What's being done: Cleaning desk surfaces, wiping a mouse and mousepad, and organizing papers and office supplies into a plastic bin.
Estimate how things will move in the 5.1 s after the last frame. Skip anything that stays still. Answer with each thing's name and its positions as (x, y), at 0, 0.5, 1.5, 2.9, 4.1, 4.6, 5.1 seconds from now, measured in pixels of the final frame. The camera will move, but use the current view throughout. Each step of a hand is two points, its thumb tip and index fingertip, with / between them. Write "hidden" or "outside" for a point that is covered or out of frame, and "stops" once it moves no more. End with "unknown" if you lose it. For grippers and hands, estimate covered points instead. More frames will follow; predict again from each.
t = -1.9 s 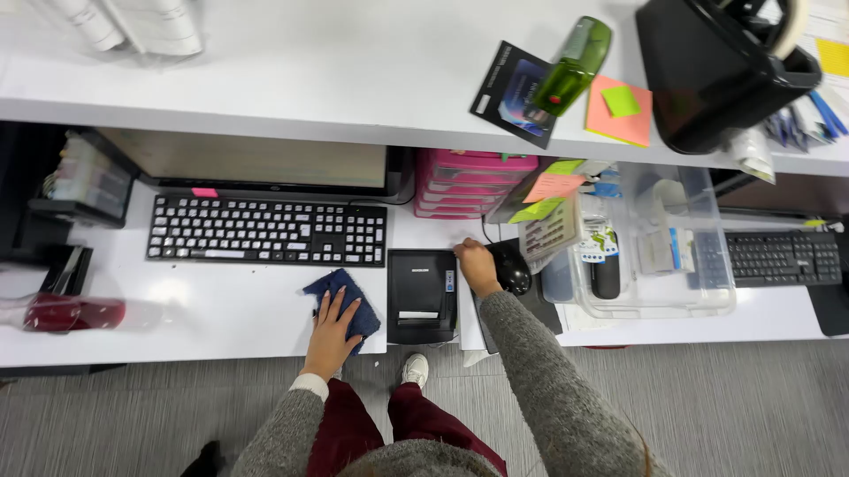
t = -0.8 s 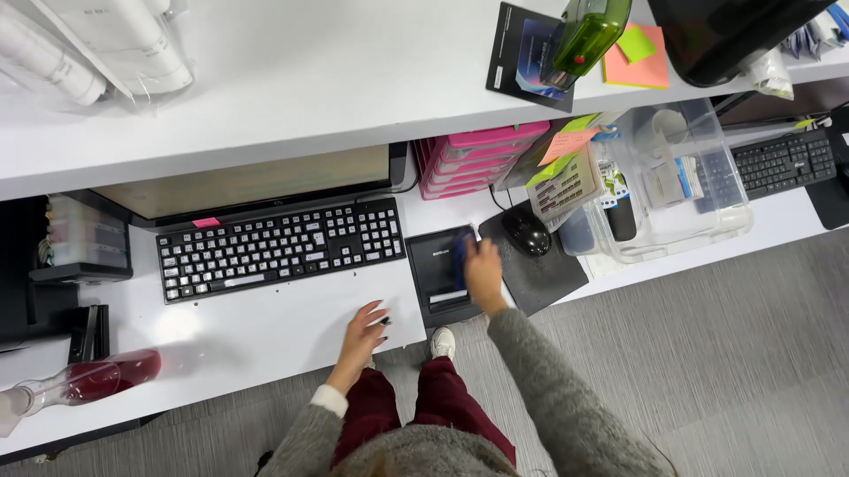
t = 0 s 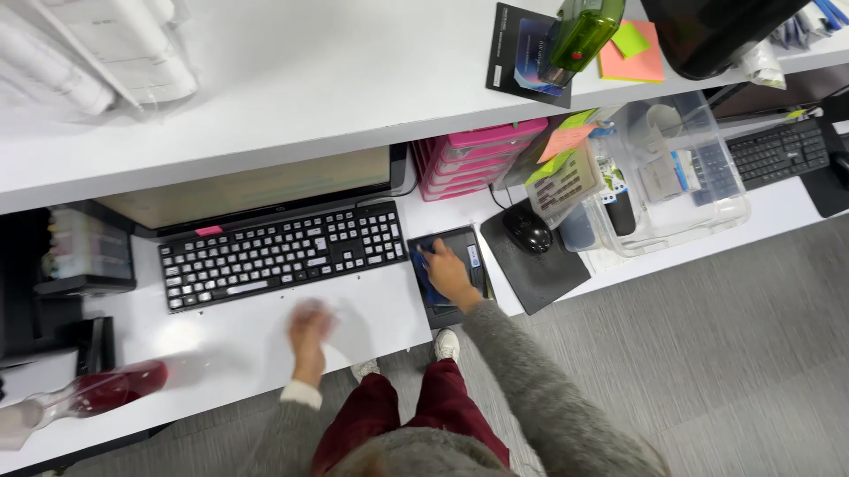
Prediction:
blue cleaning cloth: (430, 276) (401, 314) (388, 301) (527, 289) (501, 329) (519, 328) (539, 384)
spray bottle with red liquid: (96, 394) (96, 394) (86, 367) (360, 329) (335, 317) (356, 318) (360, 314)
black wired mouse: (528, 229) (528, 229) (528, 229) (521, 237) (432, 220) stops
black mousepad: (537, 261) (537, 261) (537, 261) (537, 261) (503, 255) (497, 256) (515, 311)
left hand: (322, 311)/(309, 299) (181, 312)/(148, 316) (92, 359)/(60, 356) (375, 332)/(359, 317) (340, 331)/(335, 311) (363, 329)/(360, 310) (368, 324)/(366, 306)
right hand: (428, 264)/(422, 246) (399, 290)/(410, 259) (408, 271)/(397, 274) (509, 253)/(534, 223) (524, 287)/(572, 300) (519, 291)/(553, 296) (555, 343)/(548, 349)

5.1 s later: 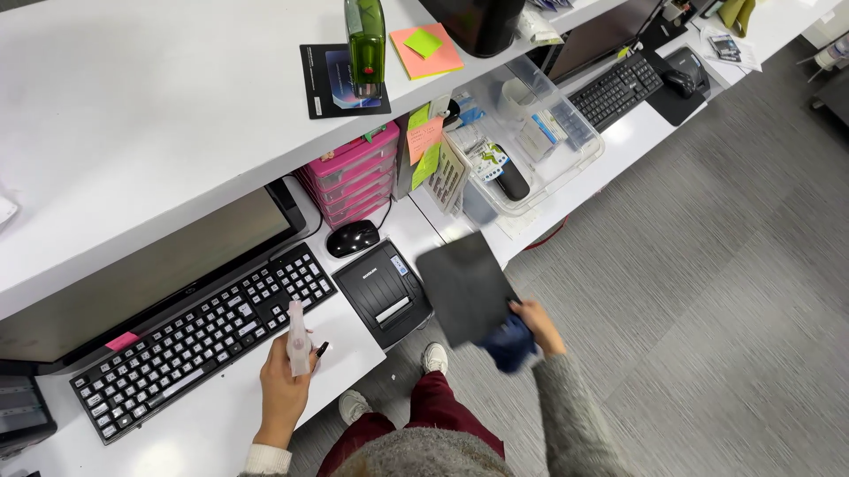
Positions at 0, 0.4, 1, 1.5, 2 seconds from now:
blue cleaning cloth: (509, 344) (522, 381) (376, 354) (443, 375) (506, 362)
spray bottle with red liquid: (304, 344) (288, 354) (168, 457) (388, 344) (462, 307)
black mousepad: (467, 288) (491, 307) (299, 382) (272, 406) (272, 406)
left hand: (314, 351)/(307, 335) (296, 355)/(288, 343) (184, 448)/(155, 437) (397, 316)/(381, 283) (465, 258)/(458, 257)
right hand: (510, 301)/(506, 310) (530, 339)/(521, 331) (331, 337)/(326, 322) (414, 376)/(395, 330) (480, 352)/(467, 321)

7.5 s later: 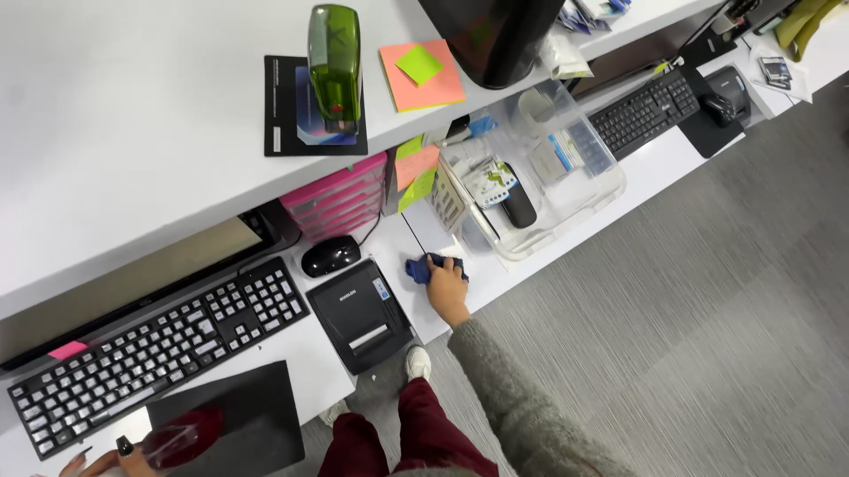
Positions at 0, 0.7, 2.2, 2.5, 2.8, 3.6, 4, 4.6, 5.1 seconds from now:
blue cleaning cloth: (430, 269) (435, 279) (495, 282) (432, 317) (499, 281) (396, 386) (380, 374) (420, 385) (404, 397)
spray bottle with red liquid: hidden (186, 448) hidden hidden hidden (199, 417) (224, 472) outside outside
right hand: (431, 272)/(425, 250) (423, 300)/(422, 269) (476, 300)/(483, 272) (418, 351)/(416, 314) (479, 304)/(484, 275) (417, 361)/(421, 367) (386, 347)/(393, 359) (422, 358)/(429, 367) (403, 394)/(403, 381)

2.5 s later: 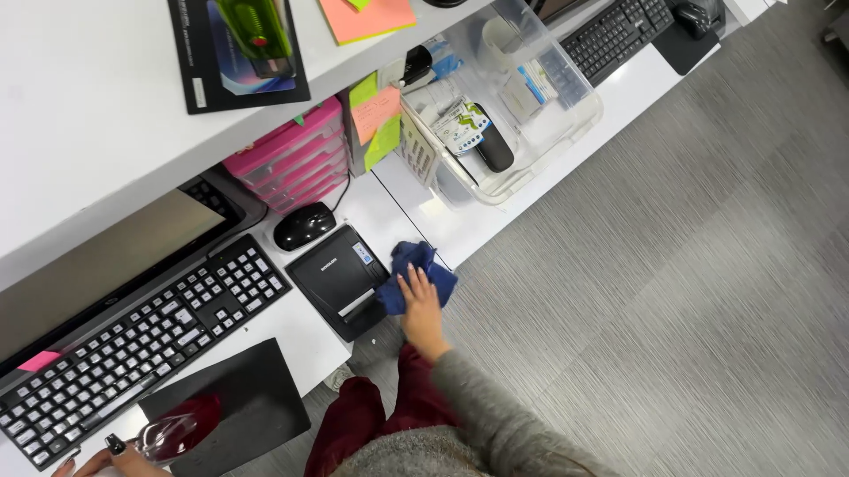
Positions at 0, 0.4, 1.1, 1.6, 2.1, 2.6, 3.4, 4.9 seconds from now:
blue cleaning cloth: (417, 277) (482, 232) (388, 350) (370, 341) (412, 346) (396, 360) (301, 354) (314, 358)
spray bottle with red liquid: hidden hidden (168, 420) (201, 476) (255, 473) outside outside outside
right hand: (406, 312)/(399, 276) (463, 258)/(466, 227) (406, 323)/(411, 328) (372, 313)/(381, 324) (410, 319)/(419, 327) (395, 357)/(393, 344) (277, 393)/(276, 356) (266, 355)/(269, 350)

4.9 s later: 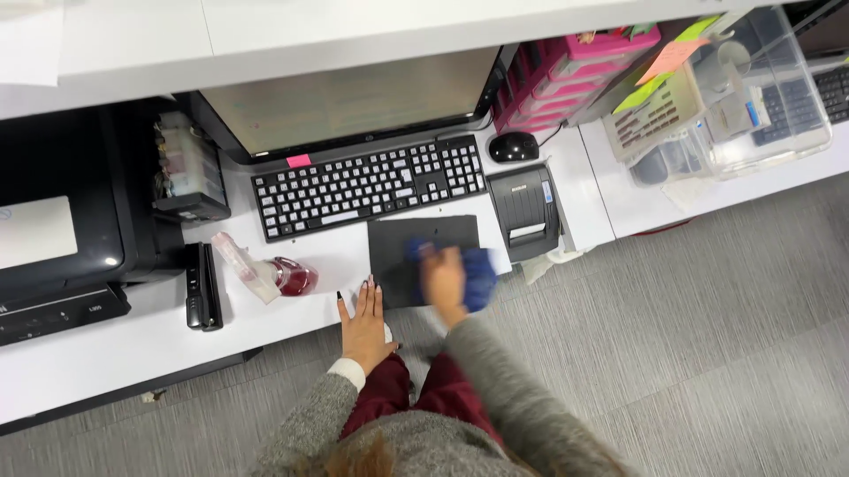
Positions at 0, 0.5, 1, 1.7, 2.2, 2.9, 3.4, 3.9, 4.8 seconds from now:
blue cleaning cloth: (464, 274) (482, 253) (486, 250) (453, 282) (493, 273) (565, 344) (606, 351) (583, 341) (583, 216)
black wired mouse: (513, 147) (513, 147) (513, 147) (513, 147) (513, 147) (513, 147) (513, 147) (525, 169) (605, 202)
black mousepad: (421, 261) (421, 261) (421, 261) (421, 261) (421, 261) (401, 263) (416, 266) stops
left hand: (397, 347)/(375, 288) (390, 347)/(375, 288) (390, 344)/(374, 289) (387, 345)/(368, 288) (384, 337)/(365, 286) (402, 312)/(403, 274) (487, 225)/(476, 187) (507, 194)/(496, 147) (586, 230)/(564, 206)
right hand: (427, 255)/(430, 253) (446, 233)/(446, 227) (460, 225)/(465, 212) (413, 267)/(415, 259) (499, 264)/(507, 271) (576, 336)/(583, 323) (621, 340)/(624, 328) (600, 329)/(600, 320) (598, 194)/(578, 194)

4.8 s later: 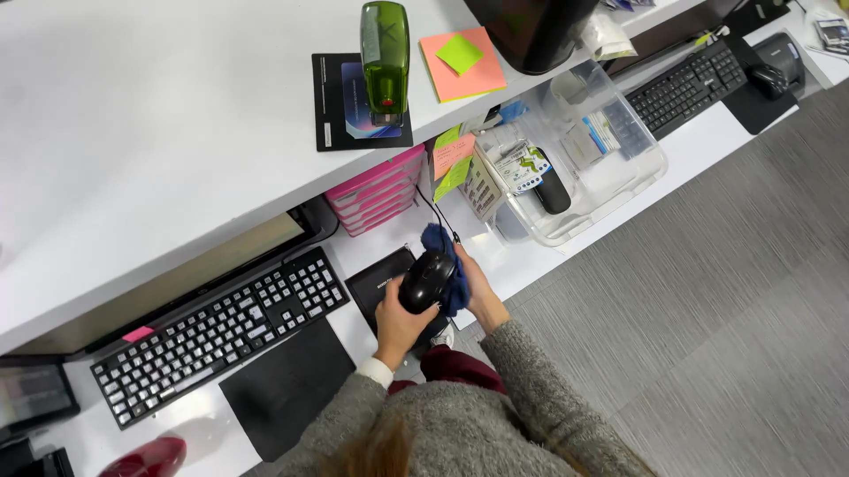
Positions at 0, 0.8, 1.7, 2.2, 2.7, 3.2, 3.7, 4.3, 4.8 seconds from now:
blue cleaning cloth: (450, 269) (441, 286) (431, 286) (426, 285) (426, 288) (429, 255) (420, 277) (428, 247) (438, 268)
black wired mouse: (426, 281) (442, 262) (433, 256) (436, 254) (438, 258) (421, 275) (430, 259) (418, 275) (424, 279)
left hand: (433, 301)/(407, 281) (418, 261)/(438, 245) (409, 260)/(434, 263) (411, 256)/(426, 246) (412, 259)/(424, 243) (407, 264)/(418, 252) (404, 264)/(414, 256) (405, 267)/(415, 251) (413, 269)/(425, 257)
right hand: (458, 242)/(439, 248) (422, 316)/(415, 293) (430, 307)/(415, 290) (426, 300)/(414, 282) (428, 304)/(415, 285) (437, 263)/(426, 238) (423, 295)/(409, 272) (429, 253)/(430, 233) (437, 280)/(434, 256)

